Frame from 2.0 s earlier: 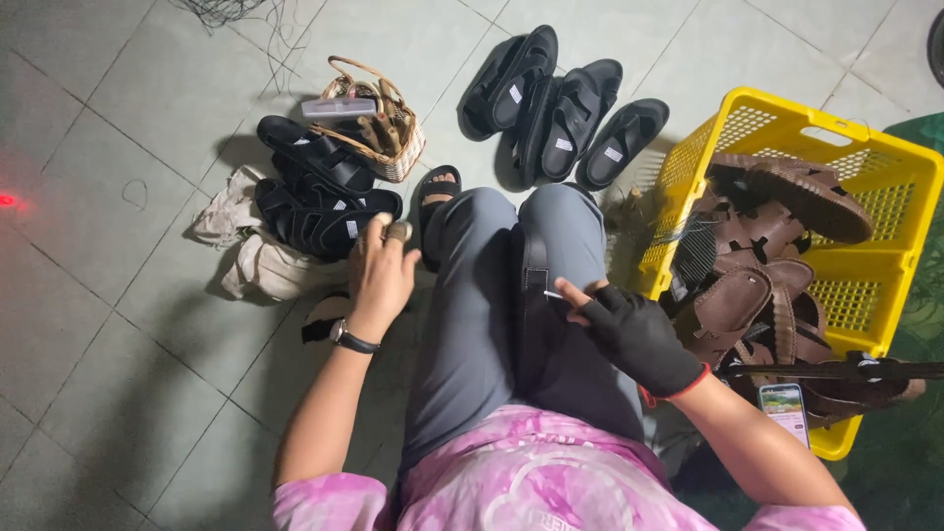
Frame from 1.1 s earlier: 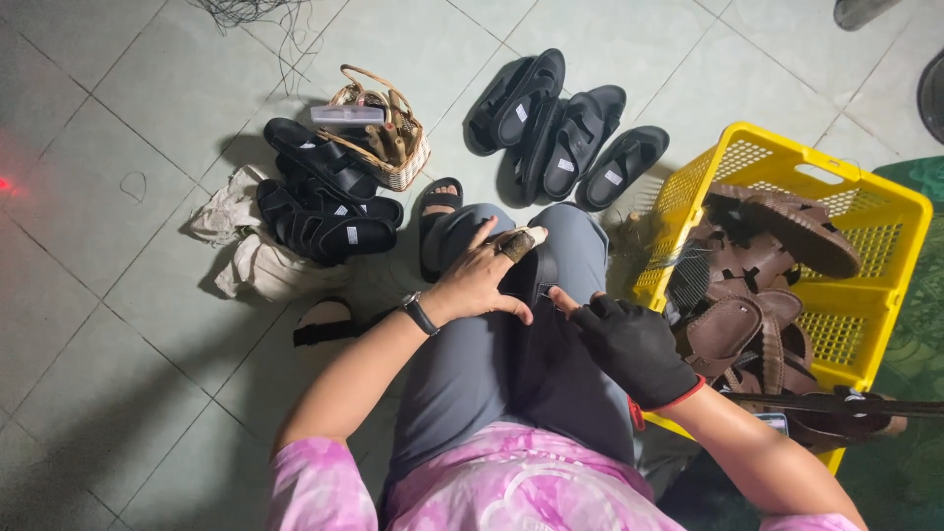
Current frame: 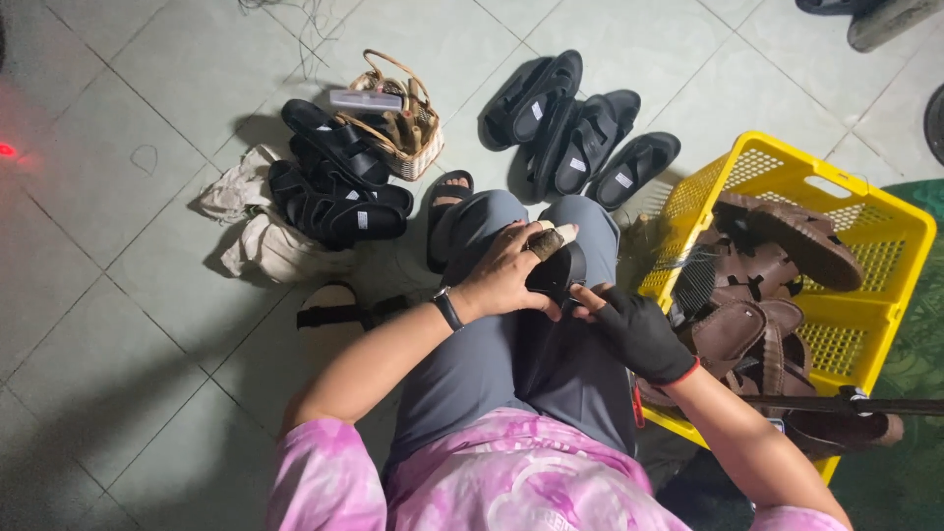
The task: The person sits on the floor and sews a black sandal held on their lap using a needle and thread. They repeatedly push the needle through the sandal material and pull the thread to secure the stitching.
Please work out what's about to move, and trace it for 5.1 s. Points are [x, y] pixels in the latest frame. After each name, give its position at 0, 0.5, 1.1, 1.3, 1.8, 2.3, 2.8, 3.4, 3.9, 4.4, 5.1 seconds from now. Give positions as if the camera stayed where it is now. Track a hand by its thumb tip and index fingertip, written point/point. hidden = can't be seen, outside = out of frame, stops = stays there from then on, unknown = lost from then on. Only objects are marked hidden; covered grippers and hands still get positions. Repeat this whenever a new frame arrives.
sewing awl needle: [575, 301] [572, 298] [575, 286] [570, 288] [565, 290] [578, 302] [589, 314] [574, 298] [580, 289] [567, 275] [559, 294]
thin dark sewing thread: hidden hidden hidden [550, 278] [538, 291] [559, 296] [553, 295] [553, 296] [561, 289] stops
left hand: [563, 331]/[562, 242] [559, 327]/[561, 235] [552, 298]/[524, 288] [524, 292]/[546, 289] [540, 308]/[536, 281] [559, 297]/[544, 299] [552, 314]/[537, 317] [545, 312]/[527, 320] [550, 292]/[539, 302] stops
right hand: [584, 316]/[573, 283] [589, 322]/[574, 298] [583, 309]/[578, 285] [582, 304]/[575, 275] [577, 309]/[566, 273] [616, 352]/[599, 315] [606, 348]/[602, 317] [550, 313]/[571, 295] [558, 297]/[561, 301] [566, 291]/[577, 278] [579, 324]/[577, 302]

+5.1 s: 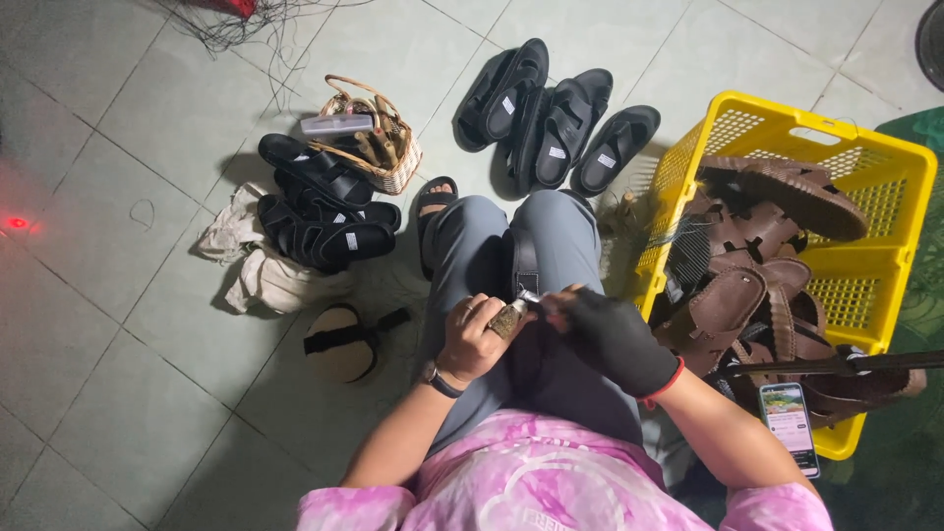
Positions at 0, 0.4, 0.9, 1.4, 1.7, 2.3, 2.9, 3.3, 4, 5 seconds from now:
sewing awl needle: [534, 299] [600, 249] [557, 305] [580, 285] [540, 287] [540, 291] [557, 287] [549, 290] [590, 289] [618, 232]
thin dark sewing thread: [528, 292] [545, 282] [526, 287] [533, 277] [528, 272] [528, 272] [528, 278] [525, 278] [542, 279] [539, 289]
left hand: [528, 305]/[513, 315] [503, 304]/[466, 305] [500, 198]/[526, 238] [505, 295]/[492, 216] [526, 323]/[524, 235] [532, 329]/[525, 243] [535, 316]/[513, 298] [520, 298]/[512, 273] [535, 299]/[512, 279] [523, 307]/[487, 291]
right hand: [558, 326]/[552, 305] [595, 280]/[594, 246] [545, 321]/[546, 320] [588, 312]/[575, 275] [564, 310]/[550, 288] [571, 317]/[562, 302] [563, 305]/[559, 283] [563, 310]/[548, 271] [631, 335]/[588, 288] [639, 283]/[622, 250]

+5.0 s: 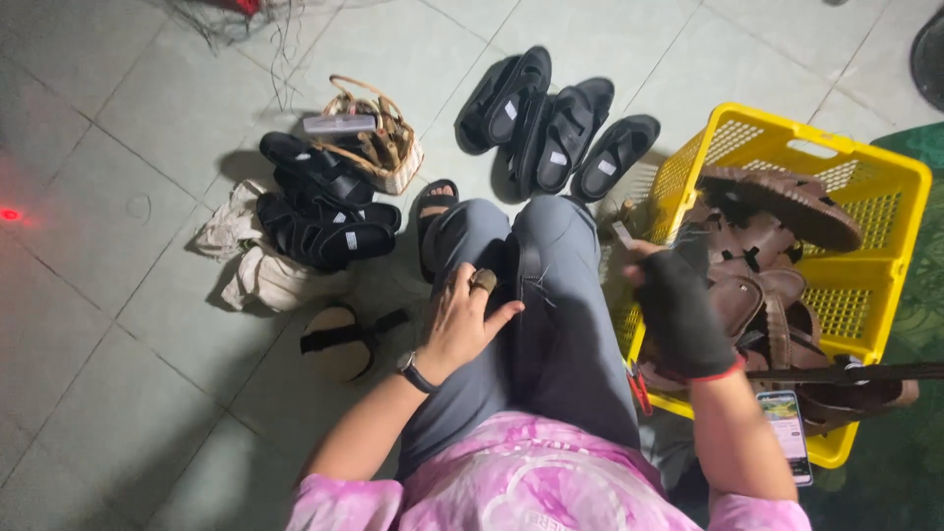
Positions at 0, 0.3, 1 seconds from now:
sewing awl needle: [621, 233] [548, 295] [557, 283]
left hand: [525, 307]/[489, 289] [507, 279]/[515, 287] [437, 194]/[423, 182]
right hand: [641, 285]/[625, 251] [550, 324]/[552, 266] [571, 316]/[568, 284]

